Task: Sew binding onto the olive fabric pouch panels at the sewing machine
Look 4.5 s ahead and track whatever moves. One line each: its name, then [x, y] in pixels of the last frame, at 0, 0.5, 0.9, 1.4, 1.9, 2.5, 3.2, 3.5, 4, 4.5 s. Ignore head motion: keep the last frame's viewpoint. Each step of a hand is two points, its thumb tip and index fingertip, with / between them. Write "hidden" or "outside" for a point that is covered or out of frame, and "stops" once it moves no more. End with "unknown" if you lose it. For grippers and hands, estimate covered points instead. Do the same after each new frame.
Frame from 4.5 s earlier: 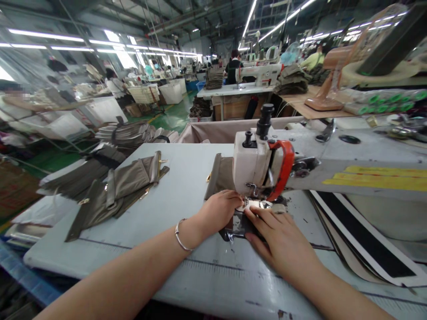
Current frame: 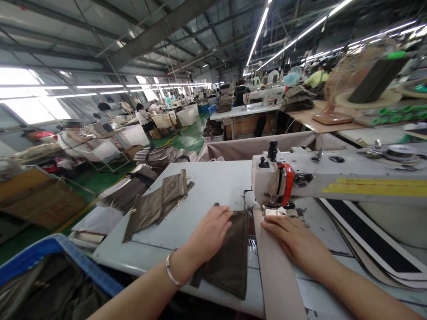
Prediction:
olive fabric pouch panel: [227, 252] [221, 261] [240, 266] [249, 262] [251, 263] [251, 256] [251, 238] [250, 229] [249, 215] [246, 201]
beige strip with black backing: [277, 271] [276, 273] [280, 278] [285, 276] [286, 277] [285, 279] [280, 256] [276, 240] [274, 225] [273, 217]
left hand: [235, 231]/[238, 227] [236, 221]/[235, 218] [257, 218]/[261, 219] [258, 212]/[262, 213] [259, 213]/[260, 214] [260, 230]/[262, 223] [272, 303]/[282, 296] [270, 284]/[278, 278] [264, 262]/[274, 262] [264, 241]/[268, 239]
right hand: [279, 235]/[262, 225] [278, 236]/[263, 225] [278, 237]/[264, 218] [278, 237]/[266, 218] [278, 237]/[266, 221] [283, 249]/[268, 231] [294, 286]/[273, 259] [292, 283]/[272, 258] [291, 277]/[272, 254] [280, 263]/[268, 241]

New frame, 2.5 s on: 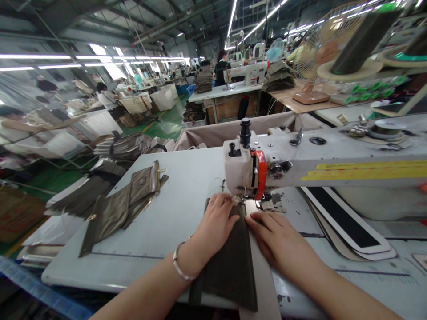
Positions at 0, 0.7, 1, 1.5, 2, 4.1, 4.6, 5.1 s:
olive fabric pouch panel: [225, 258] [224, 240] [223, 229] [222, 213] [220, 197] [207, 170] [205, 146] hidden
beige strip with black backing: [262, 271] [258, 248] [254, 232] [252, 216] [251, 207] hidden hidden hidden
beige strip with black backing: [344, 218] [344, 218] [344, 218] [344, 218] [344, 218] [340, 215] [302, 241] [260, 269]
left hand: [238, 222]/[240, 214] [248, 301]/[258, 291] [246, 281]/[255, 272] [241, 258]/[251, 255] [242, 234]/[246, 231] [226, 192]/[228, 192] [227, 212]/[233, 200] [244, 234]/[249, 219]
right hand: [261, 239]/[247, 223] [271, 275]/[250, 252] [269, 272]/[250, 250] [268, 266]/[250, 247] [258, 254]/[246, 233] [335, 222]/[342, 204] unknown

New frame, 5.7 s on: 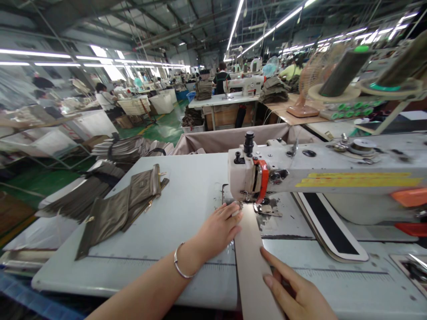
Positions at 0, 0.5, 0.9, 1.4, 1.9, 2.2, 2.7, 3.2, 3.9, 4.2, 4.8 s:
olive fabric pouch panel: [144, 187] [144, 187] [143, 185] [141, 183] [180, 209] [196, 225] [205, 260] [231, 264] [231, 261] [229, 260] [228, 256]
beige strip with black backing: [254, 267] [249, 251] [249, 250] [249, 250] [251, 265] [255, 271] [255, 268] [262, 262] stops
left hand: [241, 229]/[245, 215] [227, 220]/[231, 210] [155, 199]/[153, 197] [160, 195]/[159, 186] [156, 235]/[156, 216] [192, 202]/[196, 195] [220, 205]/[224, 208] [236, 209]/[236, 211] [240, 220]/[243, 215] stops

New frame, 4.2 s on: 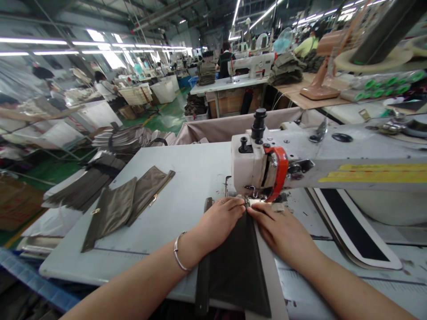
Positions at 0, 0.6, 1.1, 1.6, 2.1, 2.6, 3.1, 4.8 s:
olive fabric pouch panel: [232, 260] [231, 257] [229, 241] [225, 218] [225, 199] [222, 184] [222, 177] hidden
beige strip with black backing: [269, 267] [268, 266] [261, 245] [258, 223] [257, 210] [255, 204] [255, 203] hidden
beige strip with black backing: [352, 224] [352, 224] [352, 224] [352, 224] [352, 224] [352, 224] [352, 224] [264, 274]
left hand: [243, 216]/[247, 210] [242, 215]/[247, 209] [249, 308]/[258, 297] [244, 266]/[255, 260] [245, 240]/[251, 235] [245, 220]/[250, 216] [243, 210]/[246, 209] [250, 242]/[258, 225]
right hand: [261, 224]/[250, 210] [262, 226]/[250, 212] [275, 277]/[256, 256] [272, 269]/[255, 250] [268, 257]/[255, 240] [261, 238]/[252, 221] [257, 224]/[249, 209] unknown

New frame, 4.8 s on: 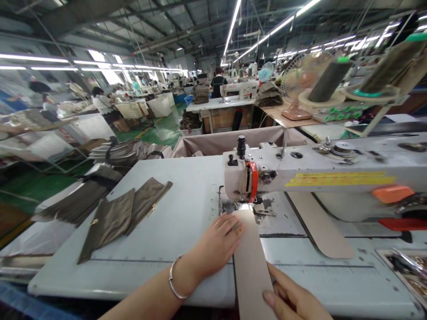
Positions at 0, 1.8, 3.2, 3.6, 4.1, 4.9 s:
olive fabric pouch panel: [110, 221] [104, 199] [218, 262] [221, 256] stops
beige strip with black backing: [252, 269] [246, 251] [256, 265] stops
left hand: [240, 242]/[247, 227] [114, 223]/[123, 212] [233, 211]/[236, 211] [234, 206]/[236, 208] [234, 211]/[237, 210] [235, 241]/[241, 227]

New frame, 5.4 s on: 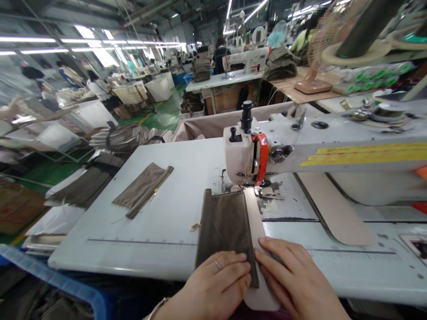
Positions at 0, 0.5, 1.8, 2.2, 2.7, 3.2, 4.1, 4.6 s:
olive fabric pouch panel: [225, 231] [225, 230] [224, 202] [224, 198] [224, 195] [225, 195] [219, 176] [218, 170]
beige strip with black backing: [258, 240] [256, 237] [252, 208] [252, 205] [251, 200] [251, 199] [249, 194] [246, 193]
left hand: [247, 285]/[253, 279] [248, 280]/[251, 282] [245, 238]/[249, 231] [243, 219]/[246, 204] [244, 225]/[247, 211] [243, 230]/[250, 226] [238, 207]/[244, 205] [237, 194]/[242, 194]
right hand: [271, 269]/[255, 254] [272, 272]/[252, 254] [261, 229]/[250, 217] [255, 218]/[245, 204] [257, 218]/[246, 205] [258, 219]/[247, 207] [257, 218]/[246, 204] [253, 217]/[245, 200]

